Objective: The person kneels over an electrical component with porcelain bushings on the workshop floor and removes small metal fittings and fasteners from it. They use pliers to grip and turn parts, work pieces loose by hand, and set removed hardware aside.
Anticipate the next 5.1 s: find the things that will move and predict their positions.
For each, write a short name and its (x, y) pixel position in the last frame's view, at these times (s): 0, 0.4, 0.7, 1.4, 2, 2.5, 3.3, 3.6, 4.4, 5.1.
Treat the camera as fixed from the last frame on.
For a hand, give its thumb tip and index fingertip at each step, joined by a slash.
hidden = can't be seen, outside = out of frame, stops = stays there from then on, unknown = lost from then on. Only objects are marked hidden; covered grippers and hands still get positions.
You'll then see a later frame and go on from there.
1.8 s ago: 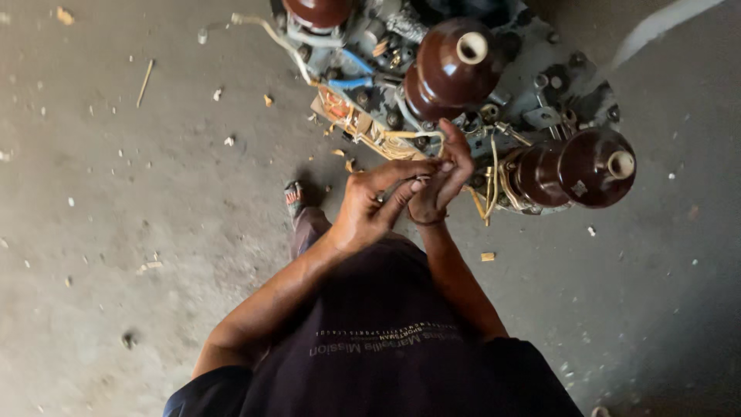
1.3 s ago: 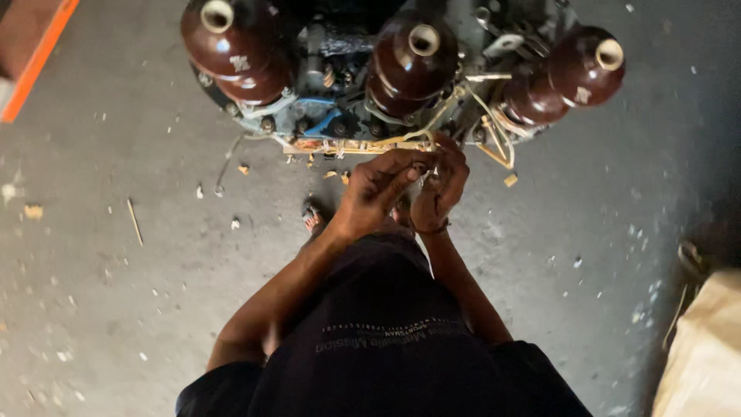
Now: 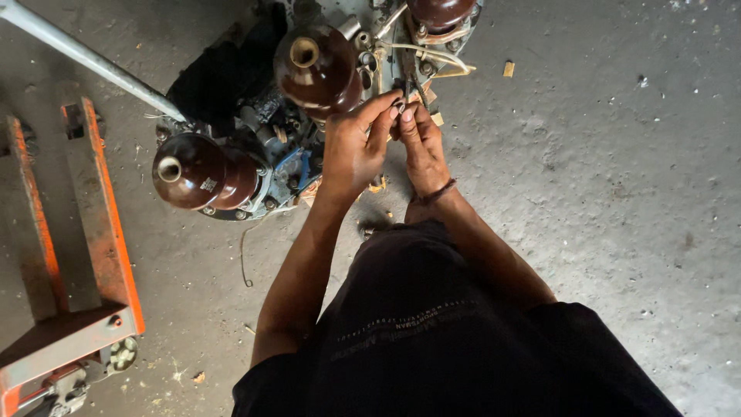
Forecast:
small steel bolt with washer: (399, 105) (390, 111) (386, 112) (385, 117) (380, 119) (375, 122) (369, 113) hidden hidden hidden
left hand: (393, 107)/(399, 90) (383, 117)/(390, 104) (375, 113)/(380, 97) (375, 118)/(384, 110) (370, 103)/(382, 103) (370, 120)/(374, 104) (365, 116)/(363, 95) (363, 109)/(380, 108) (375, 105)/(392, 105) (376, 129)/(385, 122)
right hand: (407, 114)/(392, 117) (392, 119)/(385, 130) (391, 118)/(383, 123) (390, 123)/(384, 135) (385, 123)/(380, 125) (376, 126)/(368, 131) (376, 119)/(359, 123) (377, 125)/(365, 139) (402, 122)/(388, 127) (376, 143)/(361, 136)

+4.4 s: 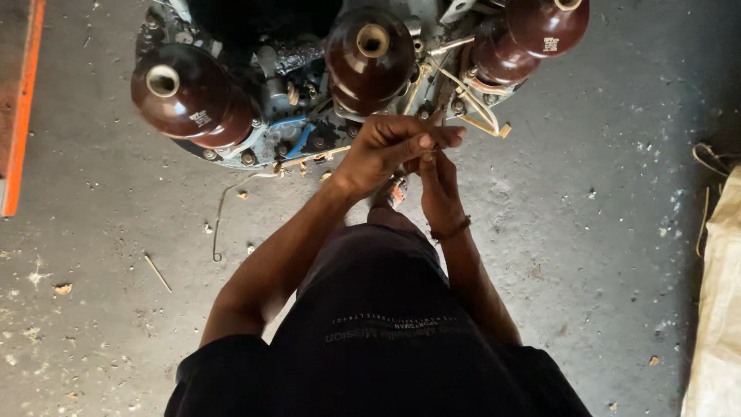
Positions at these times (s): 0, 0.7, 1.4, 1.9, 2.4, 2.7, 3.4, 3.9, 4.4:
brass terminal stud: hidden hidden hidden (519, 184) (453, 243) (457, 243) (453, 246) (450, 250) (447, 253)
paper-wrapped lead wire: (415, 90) (415, 90) (415, 90) (415, 90) (371, 161) (372, 161) (374, 164) stops
small steel bolt with washer: hidden hidden hidden hidden (455, 199) (455, 205) (455, 213) (455, 220) (451, 222)
left hand: (430, 139)/(444, 146) (417, 160)/(425, 154) (391, 145)/(396, 135) (419, 140)/(426, 135) (445, 200)/(453, 191) (446, 203)/(454, 195) (449, 212)/(456, 206) (447, 217)/(457, 212) (444, 216)/(455, 214)
right hand: (429, 153)/(410, 148) (400, 163)/(386, 146) (464, 129)/(470, 118) (518, 203)/(499, 211) (451, 264)/(464, 265) (455, 264)/(470, 265) (459, 275)/(454, 270) (454, 277)/(453, 276) (452, 275)/(450, 274)

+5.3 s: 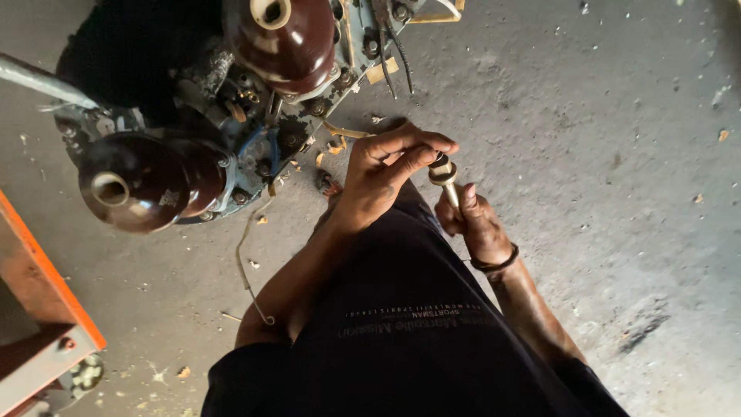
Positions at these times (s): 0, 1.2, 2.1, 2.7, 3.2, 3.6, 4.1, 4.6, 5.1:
brass terminal stud: (449, 188) (439, 184) (441, 166) (443, 169) (438, 158) (439, 166) (435, 156) (437, 149) (374, 180)
paper-wrapped lead wire: (345, 132) (338, 131) (332, 127) (331, 127) (326, 126) (326, 128) (322, 128) (328, 125) (337, 119)
left hand: (432, 153)/(445, 145) (421, 152)/(431, 145) (417, 135)/(429, 129) (419, 132)/(430, 122) (408, 120)/(419, 112) (413, 124)/(424, 114) (404, 119)/(415, 112) (400, 107)/(414, 101) (357, 147)/(374, 143)
right hand: (469, 191)/(450, 211) (459, 172)/(440, 211) (478, 187)/(454, 190) (459, 190)/(459, 193) (471, 181)/(460, 181) (472, 176)/(451, 193) (461, 157)/(459, 192) (472, 147)/(459, 194) (380, 216)/(370, 211)

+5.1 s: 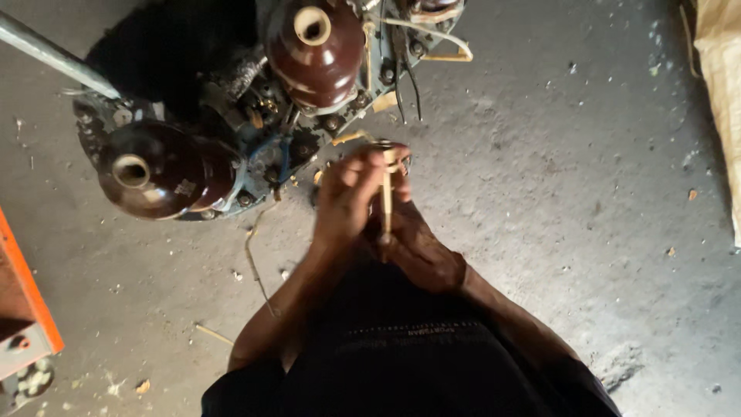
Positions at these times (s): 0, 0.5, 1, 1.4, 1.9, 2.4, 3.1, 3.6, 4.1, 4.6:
dark steel pliers: (403, 56) (403, 56) (419, 108) (441, 148) (405, 182) (408, 178) (428, 169) (422, 182) (426, 181) (436, 198)
brass terminal stud: (387, 195) (385, 191) (374, 200) (399, 194) (402, 199) (405, 203) (420, 186) (418, 201) (429, 204) (448, 230)
paper-wrapped lead wire: (353, 137) (368, 145) (349, 146) (359, 145) (362, 148) (371, 148) (369, 155) (366, 152) (370, 154) (383, 171)
left hand: (378, 161)/(393, 159) (400, 199)/(403, 170) (400, 202)/(382, 178) (439, 196)/(421, 170) (440, 197)/(417, 203) (435, 212)/(426, 204) (427, 199)/(398, 182) (451, 192)/(442, 200) (462, 190)/(447, 205) (471, 216)/(465, 204)
right hand: (388, 231)/(376, 226) (373, 118)/(412, 73) (426, 157)/(414, 143) (450, 154)/(439, 141) (441, 136)/(417, 112) (434, 139)/(419, 121) (447, 148)/(433, 124) (444, 144)/(424, 123) (440, 130)/(428, 104) (460, 147)/(460, 131)

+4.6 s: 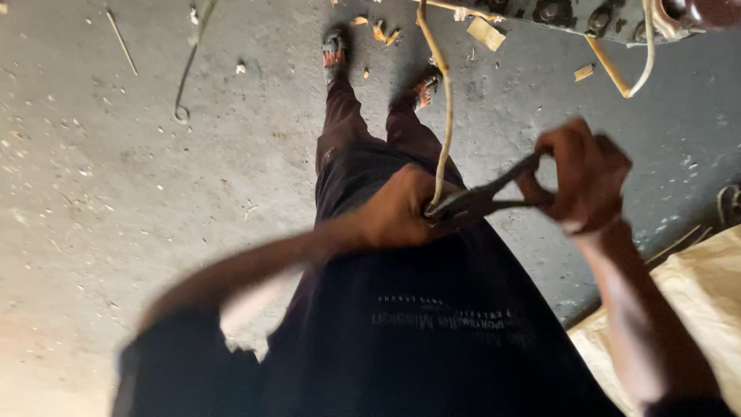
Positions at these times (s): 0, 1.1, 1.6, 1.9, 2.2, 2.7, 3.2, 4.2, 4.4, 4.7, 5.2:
dark steel pliers: (480, 200) (492, 205) (485, 223) (484, 198) (484, 204) (522, 195) (511, 164) (612, 118) (611, 126) (610, 134) (589, 130)
brass terminal stud: (430, 212) (434, 213) (429, 220) (423, 209) (424, 203) (451, 148) (519, 115) outside stops
paper-wrapped lead wire: (447, 98) (459, 102) (455, 108) (450, 113) (450, 112) (455, 90) (509, 88) outside stops
paper-wrapped lead wire: (648, 52) (648, 52) (648, 52) (648, 52) (648, 52) (648, 52) (648, 52) (659, 80) (681, 95) (704, 95) (675, 72)
left hand: (460, 225)/(467, 211) (452, 242)/(436, 232) (453, 237)/(438, 224) (456, 225)/(461, 208) (451, 214)/(437, 209) (485, 188)/(485, 169) unknown
right hand: (522, 161)/(542, 151) (538, 170)/(573, 148) (519, 193)/(549, 186) (532, 139)/(554, 135) (526, 169)/(560, 168) (513, 191)/(516, 190) (489, 183)/(488, 185) (566, 129)/(585, 131) (563, 137)/(580, 140) (561, 141)/(578, 146) (546, 144)/(564, 148)

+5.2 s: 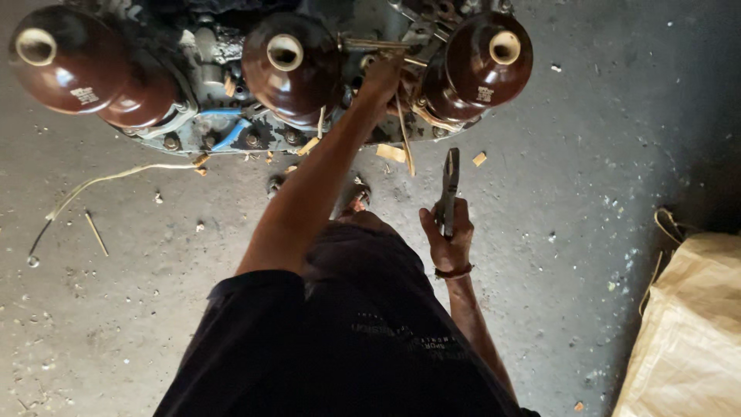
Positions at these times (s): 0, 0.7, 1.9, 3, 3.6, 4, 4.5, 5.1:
dark steel pliers: (449, 191) (473, 176) (399, 298) (412, 259) (435, 258) (409, 224) (402, 200) (390, 195)
brass terminal stud: (411, 61) (433, 69) (384, 270) (383, 244) hidden hidden hidden hidden
brass terminal stud: hidden hidden hidden hidden hidden hidden (377, 112) (337, 222)
paper-wrapped lead wire: (403, 130) (437, 161) (437, 243) (427, 207) (429, 153) (430, 129) stops
left hand: (402, 44)/(411, 75) (438, 112)/(442, 97) (385, 307)/(398, 280) (384, 246)/(384, 241) unknown
right hand: (423, 211)/(439, 210) (426, 196)/(451, 194) (393, 312)/(430, 299) (422, 265)/(446, 254) (419, 269)/(428, 265) (399, 252)/(407, 242) (395, 230)/(401, 220) (373, 225)/(384, 214)

